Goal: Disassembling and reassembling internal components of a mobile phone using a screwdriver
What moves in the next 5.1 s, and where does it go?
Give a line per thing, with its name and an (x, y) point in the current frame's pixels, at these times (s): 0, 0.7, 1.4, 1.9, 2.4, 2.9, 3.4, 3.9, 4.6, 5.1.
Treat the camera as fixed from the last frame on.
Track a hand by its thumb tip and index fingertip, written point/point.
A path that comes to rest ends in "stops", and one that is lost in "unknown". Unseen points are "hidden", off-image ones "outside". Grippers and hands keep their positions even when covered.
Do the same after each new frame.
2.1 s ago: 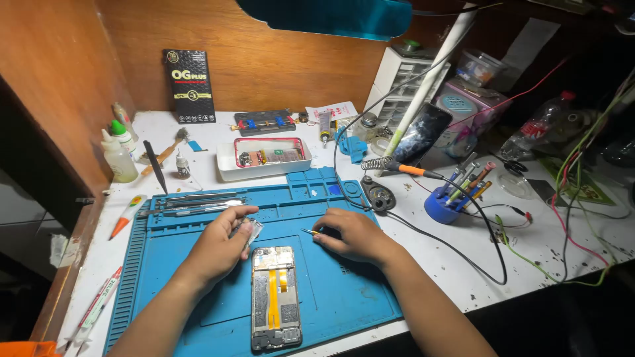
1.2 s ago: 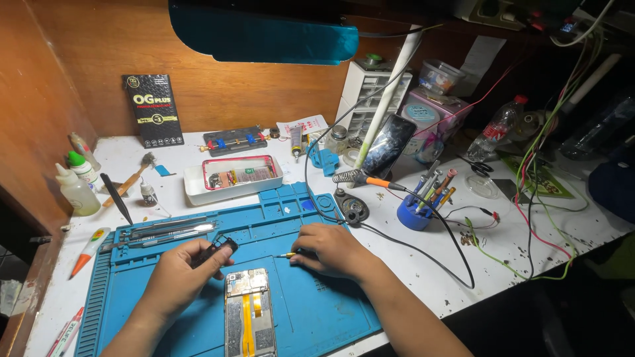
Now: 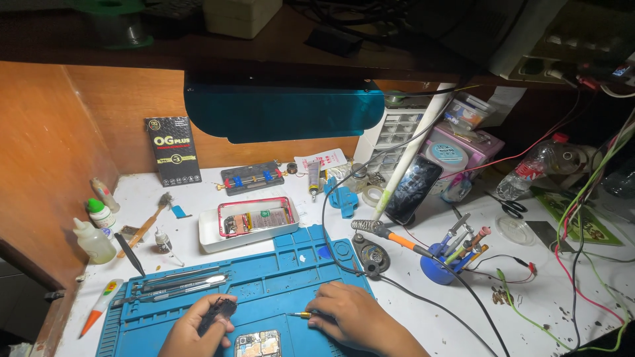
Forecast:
black motherboard cover plate: (218, 313) (234, 323) (279, 310) (281, 316) (274, 306) (269, 309) (270, 311) (272, 310) (267, 324) (268, 325)
small yellow precision screwdriver: (309, 315) (309, 316) hidden hidden hidden hidden hidden (302, 345) hidden hidden
left hand: (223, 318)/(238, 302) (233, 303)/(245, 319) (257, 315)/(261, 317) (257, 328)/(255, 323) (260, 326)/(257, 304) (259, 336)/(252, 318) (264, 346)/(258, 310) (262, 341)/(262, 307) (253, 331)/(252, 334) (255, 333)/(257, 350)
right hand: (310, 321)/(310, 314) (309, 322)/(310, 309) (282, 307)/(278, 295) (302, 319)/(291, 300) (292, 317)/(289, 280) (283, 310)/(276, 278) (278, 318)/(277, 279) (287, 305)/(279, 283) (270, 339)/(263, 314) (287, 313)/(282, 333)

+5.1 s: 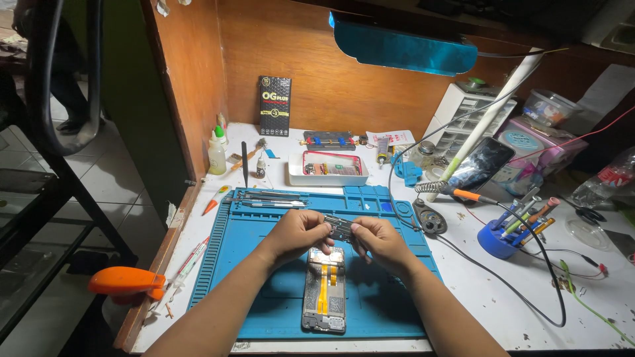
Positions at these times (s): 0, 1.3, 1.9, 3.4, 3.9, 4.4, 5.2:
black motherboard cover plate: (339, 228) (335, 221) (338, 231) (337, 235) (333, 227) (329, 221) (340, 230)
left hand: (330, 228)/(330, 240) (334, 229)/(338, 227) (337, 238)/(341, 240) (337, 243)/(343, 244) (335, 234)/(340, 234) (327, 224)/(333, 223) (328, 219)/(332, 226)
right hand: (355, 226)/(348, 241) (353, 221)/(346, 207) (348, 237)/(343, 231) (349, 242)/(347, 236) (348, 230)/(342, 226) (429, 180)/(414, 195) (353, 225)/(344, 223)

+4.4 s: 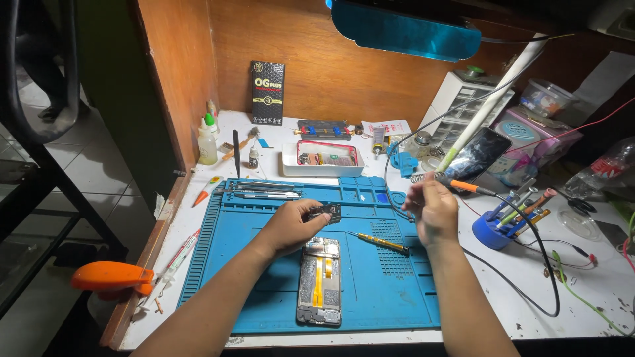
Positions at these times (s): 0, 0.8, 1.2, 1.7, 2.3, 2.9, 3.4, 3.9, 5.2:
black motherboard cover plate: (325, 213) (337, 223) (336, 224) (337, 216) (337, 204) (338, 203) (336, 157) hidden hidden
small yellow precision screwdriver: (381, 243) (381, 243) (381, 243) (381, 243) (381, 243) (381, 243) (381, 243) (368, 234) (366, 232)
phone motherboard with metal shields: (321, 247) (321, 247) (321, 247) (321, 247) (321, 247) (321, 247) (321, 247) (320, 245) (328, 236)
left hand: (324, 217)/(330, 216) (324, 212)/(329, 219) (328, 215)/(334, 220) (330, 218)/(334, 210) (326, 207)/(327, 211) (325, 200)/(331, 203) (306, 213)/(309, 211) (316, 253)/(310, 237) (320, 245)/(319, 225)
right hand: (428, 172)/(413, 188) (350, 217)/(341, 216) (340, 227)/(339, 226) (348, 216)/(339, 217) (364, 205)/(359, 198) (349, 204)/(341, 195) (340, 171)/(331, 156) (367, 242)/(365, 231) (373, 237)/(362, 230)

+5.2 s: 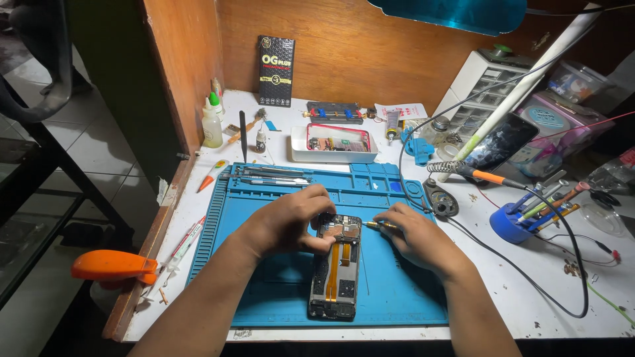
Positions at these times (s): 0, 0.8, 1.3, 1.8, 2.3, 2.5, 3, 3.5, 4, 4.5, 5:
small yellow precision screwdriver: (383, 227) hidden hidden hidden hidden hidden hidden hidden hidden (353, 231) (353, 231)
phone motherboard with metal shields: (340, 229) (337, 238) (337, 238) (336, 237) (336, 237) (336, 237) (336, 237) (334, 238) (331, 237) stops
left hand: (332, 239)/(331, 218) (336, 248)/(324, 231) stops
right hand: (386, 231)/(375, 222) (349, 248)/(348, 229) (353, 249)/(351, 248) (349, 249)/(346, 245) (347, 244)/(346, 245) (346, 243)/(345, 245) (346, 244)/(345, 245) (344, 248)/(346, 246) (339, 243)/(339, 243) (338, 252)/(335, 250) (342, 244)/(338, 247)

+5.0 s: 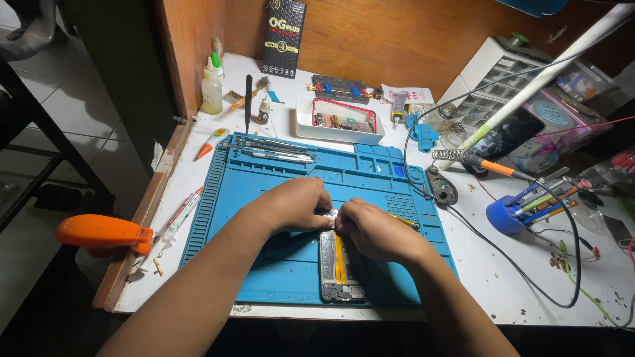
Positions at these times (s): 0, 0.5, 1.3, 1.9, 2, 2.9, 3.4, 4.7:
right hand: (346, 226)/(341, 229) (363, 229)/(361, 227) (358, 240)/(358, 238) (370, 221)/(367, 220) (381, 216)/(377, 216) (379, 223)/(377, 221) (373, 223)/(366, 213) (353, 234)/(349, 232)

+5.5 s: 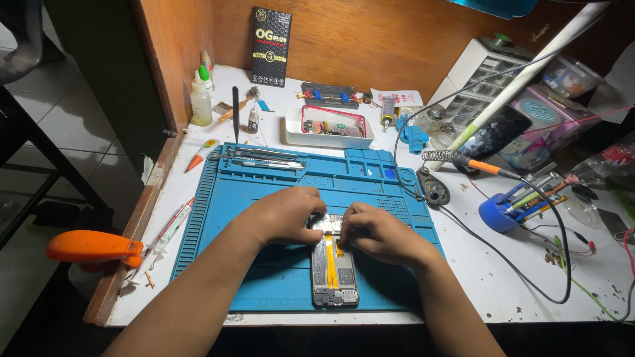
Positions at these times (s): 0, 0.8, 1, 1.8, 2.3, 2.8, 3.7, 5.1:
phone motherboard with metal shields: (328, 224) (330, 223) (327, 223) (327, 223) (327, 222) (327, 221) (326, 217) (324, 206)
left hand: (322, 233)/(322, 218) (322, 238)/(312, 217) (322, 240)/(311, 216) (321, 242)/(312, 214) (320, 242)/(311, 214) (319, 241)/(311, 214) (320, 232)/(315, 208) (317, 192)/(320, 192)
right hand: (348, 237)/(342, 246) (345, 235)/(341, 217) (345, 235)/(341, 222) (345, 235)/(340, 222) (345, 235)/(343, 224) (344, 235)/(345, 223) (346, 234)/(338, 219) (345, 218)/(336, 202)

